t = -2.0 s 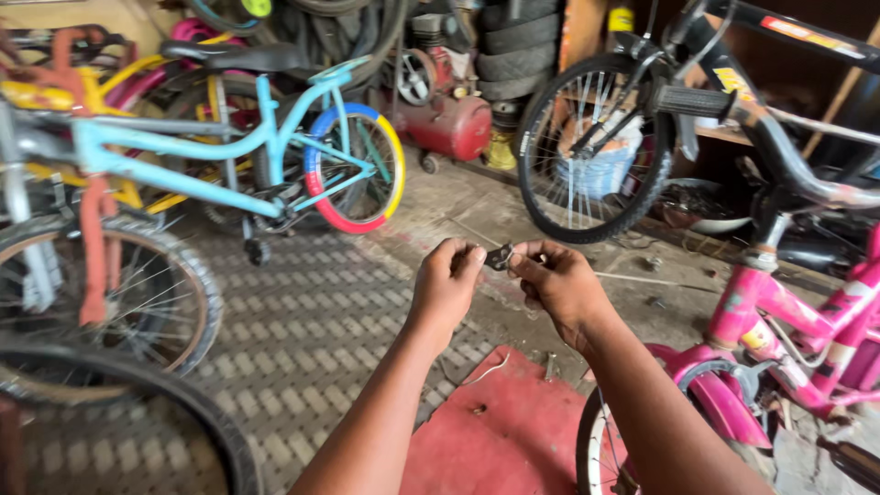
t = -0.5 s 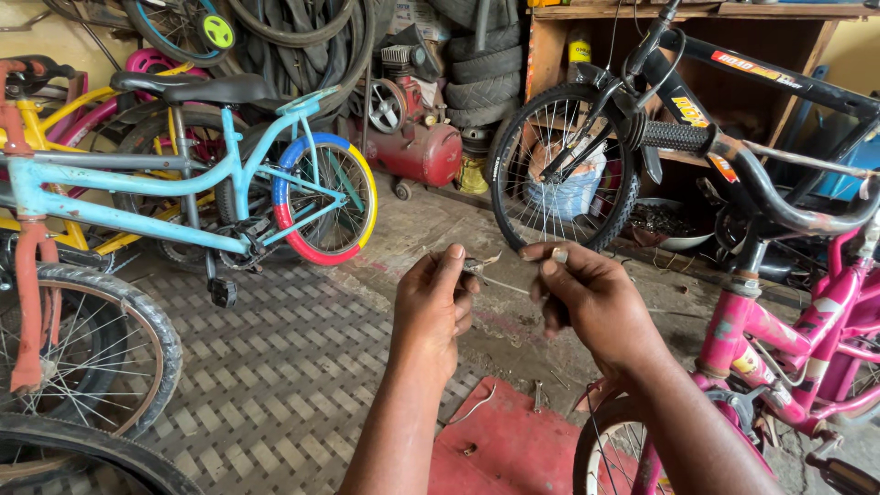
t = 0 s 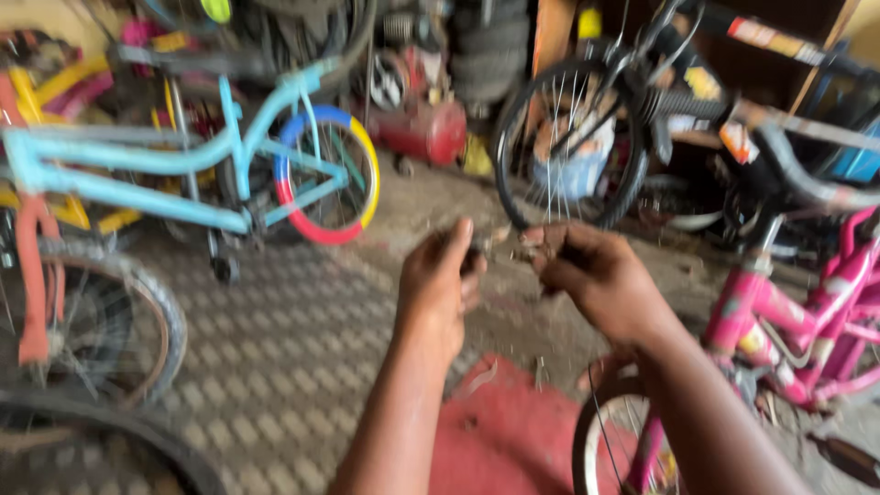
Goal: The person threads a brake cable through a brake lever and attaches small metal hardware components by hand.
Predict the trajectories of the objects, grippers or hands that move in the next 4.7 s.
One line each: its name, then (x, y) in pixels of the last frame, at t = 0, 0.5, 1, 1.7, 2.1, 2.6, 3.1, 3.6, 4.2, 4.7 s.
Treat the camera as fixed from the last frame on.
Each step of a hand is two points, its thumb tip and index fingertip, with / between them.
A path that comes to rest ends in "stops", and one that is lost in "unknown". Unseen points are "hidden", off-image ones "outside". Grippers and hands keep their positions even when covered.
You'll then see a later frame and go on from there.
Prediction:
black brake lever bracket with metal clamp: (477, 253) (463, 280) (449, 287) (453, 249) (477, 245) (486, 250) (486, 254) (500, 254) (510, 247) (495, 244)
small curved metal clamp strip: (467, 422) (467, 422) (479, 366) (506, 230) (521, 259) (528, 257) (529, 253) (533, 257) hidden hidden
left hand: (467, 224)/(468, 242) (457, 254)/(456, 276) (436, 260)/(432, 288) (438, 231)/(444, 247) (462, 217)/(462, 239) (474, 217)/(479, 240) (472, 219)/(484, 238) (484, 221)/(499, 242) (499, 229)/(522, 247) (481, 240)/(505, 247)
right hand: (541, 266)/(525, 240) (501, 389)/(492, 378) (487, 462)/(479, 438) (528, 231)/(525, 219) (538, 257)/(536, 252) (537, 261)/(536, 252) (540, 257)/(537, 247) (547, 266)/(534, 237) (534, 258)/(525, 245) (512, 300)/(503, 271)

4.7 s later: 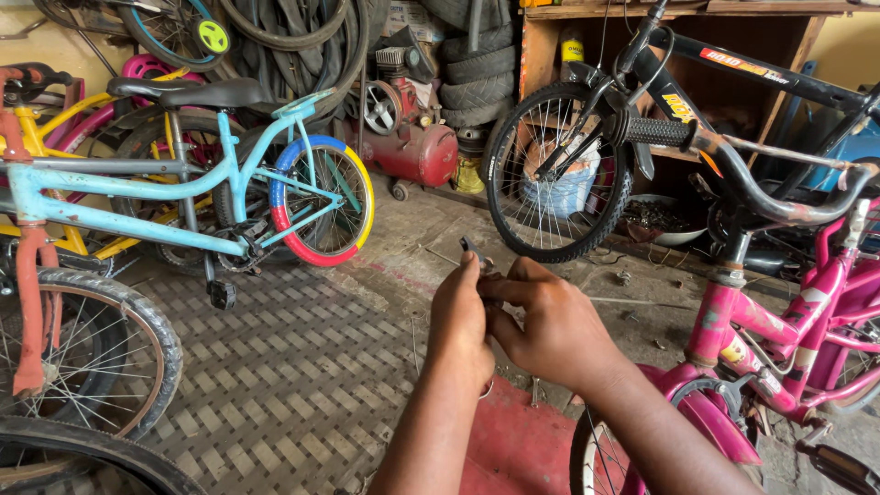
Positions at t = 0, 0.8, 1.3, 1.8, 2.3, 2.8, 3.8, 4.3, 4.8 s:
black brake lever bracket with metal clamp: (478, 264) (483, 269) (486, 268) (483, 259) (483, 254) (506, 259) (462, 268) (451, 258) (507, 266)
left hand: (466, 260)/(489, 267) (475, 266)/(498, 268) (475, 263)/(494, 269) (479, 258)/(497, 266) (494, 255)/(500, 265) (513, 262)/(515, 266) (440, 262)/(468, 266) (430, 256)/(479, 259) (485, 261)/(488, 258)
right hand: (495, 318)/(485, 290) (496, 317)/(490, 299) (502, 311)/(495, 301) (494, 313)/(491, 289) (547, 252)/(546, 243) (532, 265)/(527, 255) (481, 304)/(475, 295) (479, 328)/(472, 312) (531, 261)/(528, 252)

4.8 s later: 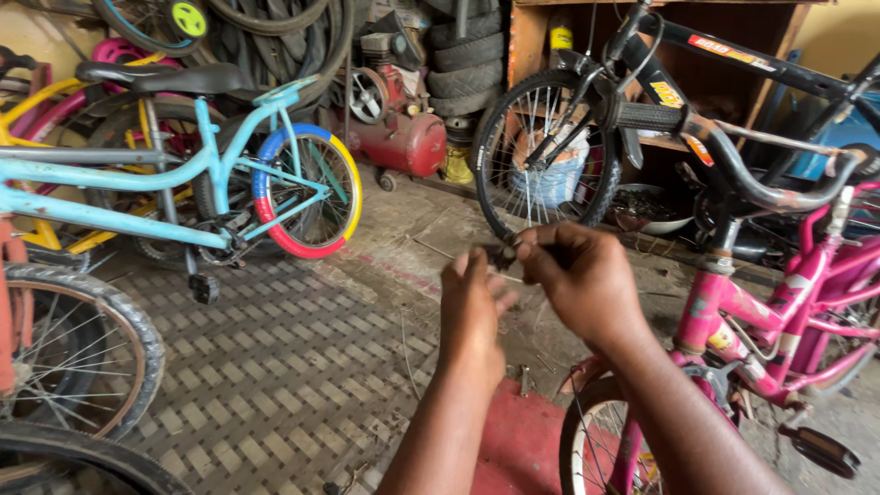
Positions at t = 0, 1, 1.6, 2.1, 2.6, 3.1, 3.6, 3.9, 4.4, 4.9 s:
black brake lever bracket with metal clamp: (499, 256) (533, 253) (527, 256) (528, 255) (528, 256) (525, 267) (506, 264) (405, 278) (279, 370) (288, 353)
grey curved brake lever blade: hidden hidden hidden hidden hidden hidden hidden hidden outside (398, 453)
left hand: (477, 252)/(480, 249) (532, 263)/(526, 232) (533, 261)/(521, 233) (534, 264)/(524, 230) (535, 260)/(524, 230) (533, 272)/(529, 240) (516, 266)/(504, 235) (435, 278)/(416, 268) (311, 377)/(286, 355) (316, 355)/(296, 327)
right hand: (524, 251)/(520, 242) (559, 244)/(547, 237) (552, 247)/(549, 230) (551, 252)/(550, 239) (552, 246)/(554, 240) (568, 239)/(568, 196) (532, 289)/(523, 271) (452, 355)/(449, 342) outside/(345, 491) (352, 457)/(346, 455)

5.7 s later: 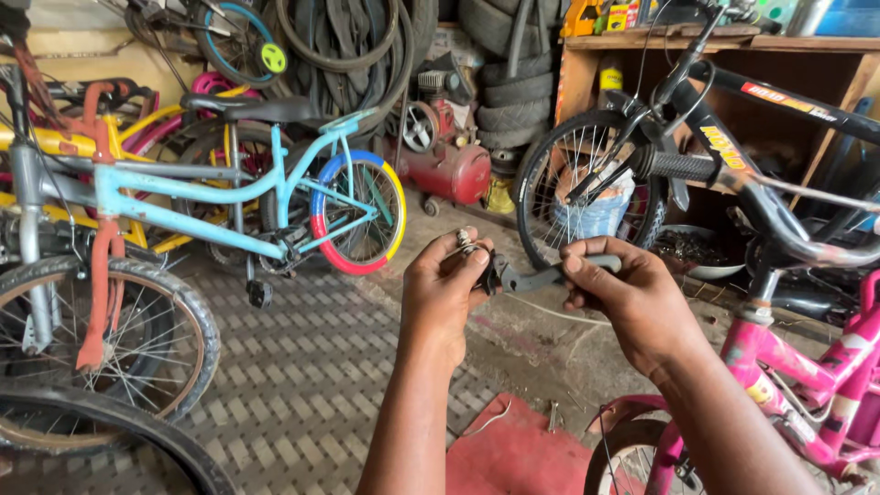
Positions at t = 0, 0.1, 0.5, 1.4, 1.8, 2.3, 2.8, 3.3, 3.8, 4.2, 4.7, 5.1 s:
black brake lever bracket with metal clamp: (483, 267) (493, 260) (510, 250) (524, 260) (564, 273) (511, 268) (496, 277) (481, 286) (458, 289) (402, 294) (346, 298) (324, 304)
grey curved brake lever blade: (557, 274) (569, 266) (575, 257) (551, 227) (573, 221) (567, 223) (554, 256) (530, 260) (505, 262) (441, 270) (375, 278) (338, 281)
left hand: (484, 250)/(477, 231) (495, 249)/(487, 228) (512, 258)/(508, 228) (535, 270)/(525, 240) (543, 278)/(548, 237) (499, 253)/(522, 254) (489, 253)/(510, 255) (472, 261)/(489, 257) (452, 264)/(467, 260) (338, 298)/(357, 299) (325, 301)/(340, 301) (324, 294)/(336, 293)
right hand: (573, 260)/(567, 254) (589, 252)/(584, 250) (589, 245)/(586, 242) (564, 252)/(564, 243) (585, 250)/(586, 228) (579, 247)/(576, 229) (573, 273)/(563, 252) (555, 269)/(541, 254) (526, 267)/(513, 255) (325, 246)/(322, 240) outside outside

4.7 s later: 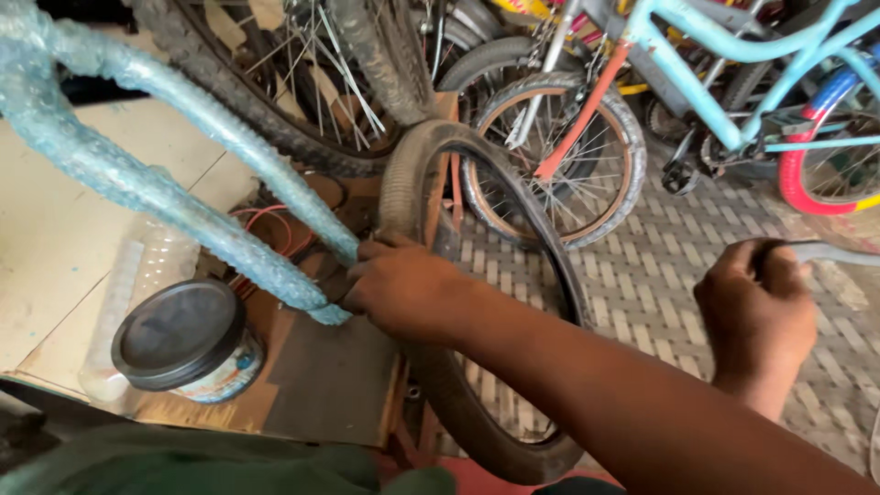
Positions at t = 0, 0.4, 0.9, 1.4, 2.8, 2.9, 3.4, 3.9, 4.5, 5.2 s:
black brake lever bracket with metal clamp: (765, 257) (738, 250) (774, 259) hidden hidden hidden hidden hidden hidden hidden
grey curved brake lever blade: (832, 253) (777, 233) (821, 248) outside outside outside outside outside outside outside
left hand: (734, 247)/(750, 255) (752, 240)/(763, 245) (773, 263)/(782, 259) (804, 282)/(805, 264) outside outside outside outside outside outside
right hand: (372, 306)/(358, 309) (399, 275)/(383, 275) (397, 328)/(394, 325) (496, 212)/(488, 205) outside outside outside outside outside outside

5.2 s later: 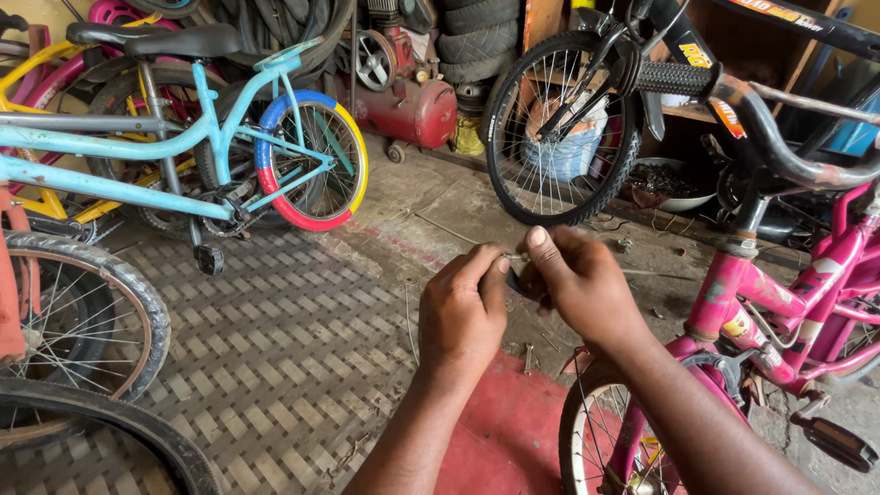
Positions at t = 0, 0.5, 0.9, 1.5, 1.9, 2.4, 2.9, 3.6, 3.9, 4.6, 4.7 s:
black brake lever bracket with metal clamp: hidden hidden (487, 279) (489, 277) (492, 280) hidden hidden (510, 289) (503, 271) stops
grey curved brake lever blade: (520, 282) (523, 292) (519, 243) (521, 239) (520, 239) (530, 223) (540, 232) (568, 234) (569, 225) (562, 225) (560, 226)
small silver pivot bolt: (512, 256) (508, 258) (557, 223) (499, 262) hidden hidden hidden hidden hidden hidden hidden
left hand: (500, 260)/(500, 252) (497, 260)/(499, 255) (485, 277)/(495, 234) (466, 253)/(487, 230) (478, 253)/(499, 236) (482, 249)/(499, 227) (480, 251)/(497, 228) (492, 254)/(513, 262) (528, 285)/(517, 245) (520, 280)/(509, 264) (517, 282)/(511, 271)
right hand: (530, 244)/(522, 264) (519, 267)/(521, 258) (553, 234)/(543, 214) (511, 274)/(508, 263) (504, 287)/(504, 274) (507, 270)/(510, 269) (494, 272)/(487, 270) (532, 247)/(530, 239) (538, 243)/(550, 248) (529, 250)/(548, 276) (527, 251)/(537, 276)

